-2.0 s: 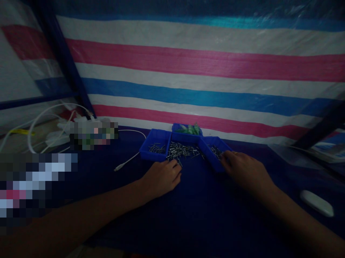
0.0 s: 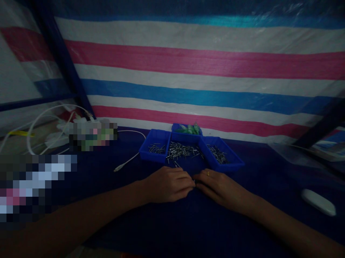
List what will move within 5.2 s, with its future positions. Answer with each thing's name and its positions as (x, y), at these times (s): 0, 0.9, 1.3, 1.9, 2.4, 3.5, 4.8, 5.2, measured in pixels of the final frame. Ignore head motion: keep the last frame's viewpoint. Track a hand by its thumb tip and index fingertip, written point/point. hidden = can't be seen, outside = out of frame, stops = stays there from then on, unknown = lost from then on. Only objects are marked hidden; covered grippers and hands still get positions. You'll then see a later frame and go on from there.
small silver screw: (194, 183) (192, 181) (194, 188) (193, 183) (192, 179) (191, 181) (192, 182) (193, 175)
left hand: (191, 190)/(193, 188) (189, 182)/(187, 180) (192, 189)/(193, 187) (190, 185)/(189, 183) (187, 184)/(183, 181) (186, 182)/(182, 181) (186, 184)/(183, 184) (191, 180)/(190, 179)
right hand: (199, 186)/(191, 183) (199, 186)/(197, 188) (197, 187)/(196, 191) (197, 187)/(195, 187) (199, 184)/(197, 186) (199, 186)/(197, 188) (198, 187)/(196, 187) (204, 181)/(199, 179)

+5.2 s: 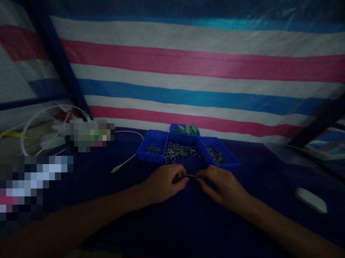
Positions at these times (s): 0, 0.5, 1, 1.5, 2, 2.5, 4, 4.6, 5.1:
left hand: (188, 180)/(187, 179) (195, 184)/(194, 187) (190, 185)/(186, 188) (187, 183)/(185, 182) (186, 180)/(186, 178) (170, 156)/(166, 158) (172, 175)/(177, 176) (178, 181)/(187, 182) (183, 184)/(188, 183)
right hand: (201, 181)/(197, 179) (199, 183)/(194, 182) (199, 189)/(191, 184) (197, 184)/(193, 183) (197, 181)/(194, 180) (196, 181)/(190, 170) (197, 183)/(190, 171) (227, 220)/(213, 214) (197, 185)/(195, 186)

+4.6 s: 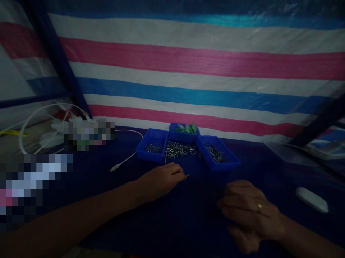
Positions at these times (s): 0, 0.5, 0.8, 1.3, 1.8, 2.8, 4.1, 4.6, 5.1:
left hand: (177, 180)/(186, 181) (182, 183)/(187, 182) (182, 183)/(188, 183) (184, 184)/(183, 181) (184, 186)/(183, 182) (180, 180)/(177, 181) (182, 180)/(177, 182) stops
right hand: (226, 219)/(212, 213) (196, 184)/(194, 185) (195, 184)/(194, 186) (195, 184)/(196, 188) (195, 185)/(194, 188) (197, 182)/(197, 186) stops

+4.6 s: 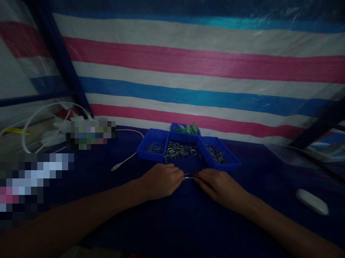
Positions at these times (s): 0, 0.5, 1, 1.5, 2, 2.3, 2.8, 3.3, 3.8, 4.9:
small silver screw: (186, 174) (186, 174) (186, 174) (186, 174) (186, 174) (185, 166) (185, 178) (187, 179) stops
left hand: (184, 179)/(179, 181) (183, 178)/(178, 180) (183, 179)/(179, 180) (180, 176)/(180, 172) (179, 176)/(183, 173) (179, 177)/(180, 176) (182, 179)/(180, 178) (184, 182)/(182, 181) stops
right hand: (197, 181)/(196, 184) (198, 180)/(196, 185) (198, 180)/(197, 184) (210, 163)/(211, 167) (204, 171)/(198, 166) (192, 178)/(185, 172) (192, 179)/(186, 179) (194, 181)/(194, 184) (195, 182)/(195, 186) (193, 183)/(192, 184)

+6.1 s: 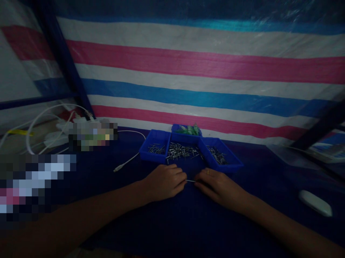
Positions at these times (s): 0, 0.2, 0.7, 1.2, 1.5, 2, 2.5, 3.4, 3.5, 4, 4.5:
left hand: (185, 182)/(181, 184) (185, 182)/(181, 184) (185, 182)/(181, 184) (185, 182)/(180, 184) (185, 183)/(180, 184) (185, 183)/(180, 184) (186, 183)/(181, 183) (189, 188)/(192, 187) (188, 186)/(191, 186) (190, 186)/(187, 185) (186, 182)/(186, 181)

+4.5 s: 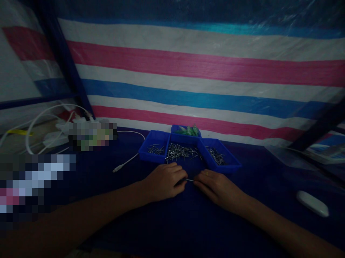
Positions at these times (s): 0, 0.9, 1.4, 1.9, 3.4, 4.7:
left hand: (185, 182)/(185, 181) (189, 181)/(188, 179) (187, 179)/(187, 178) (188, 188)/(187, 187) (186, 183)/(186, 182) (172, 173)/(170, 172)
right hand: (196, 183)/(196, 187) (196, 184)/(197, 189) (197, 183)/(196, 188) (197, 187)/(191, 187) (199, 182)/(193, 181) (176, 170)/(170, 164)

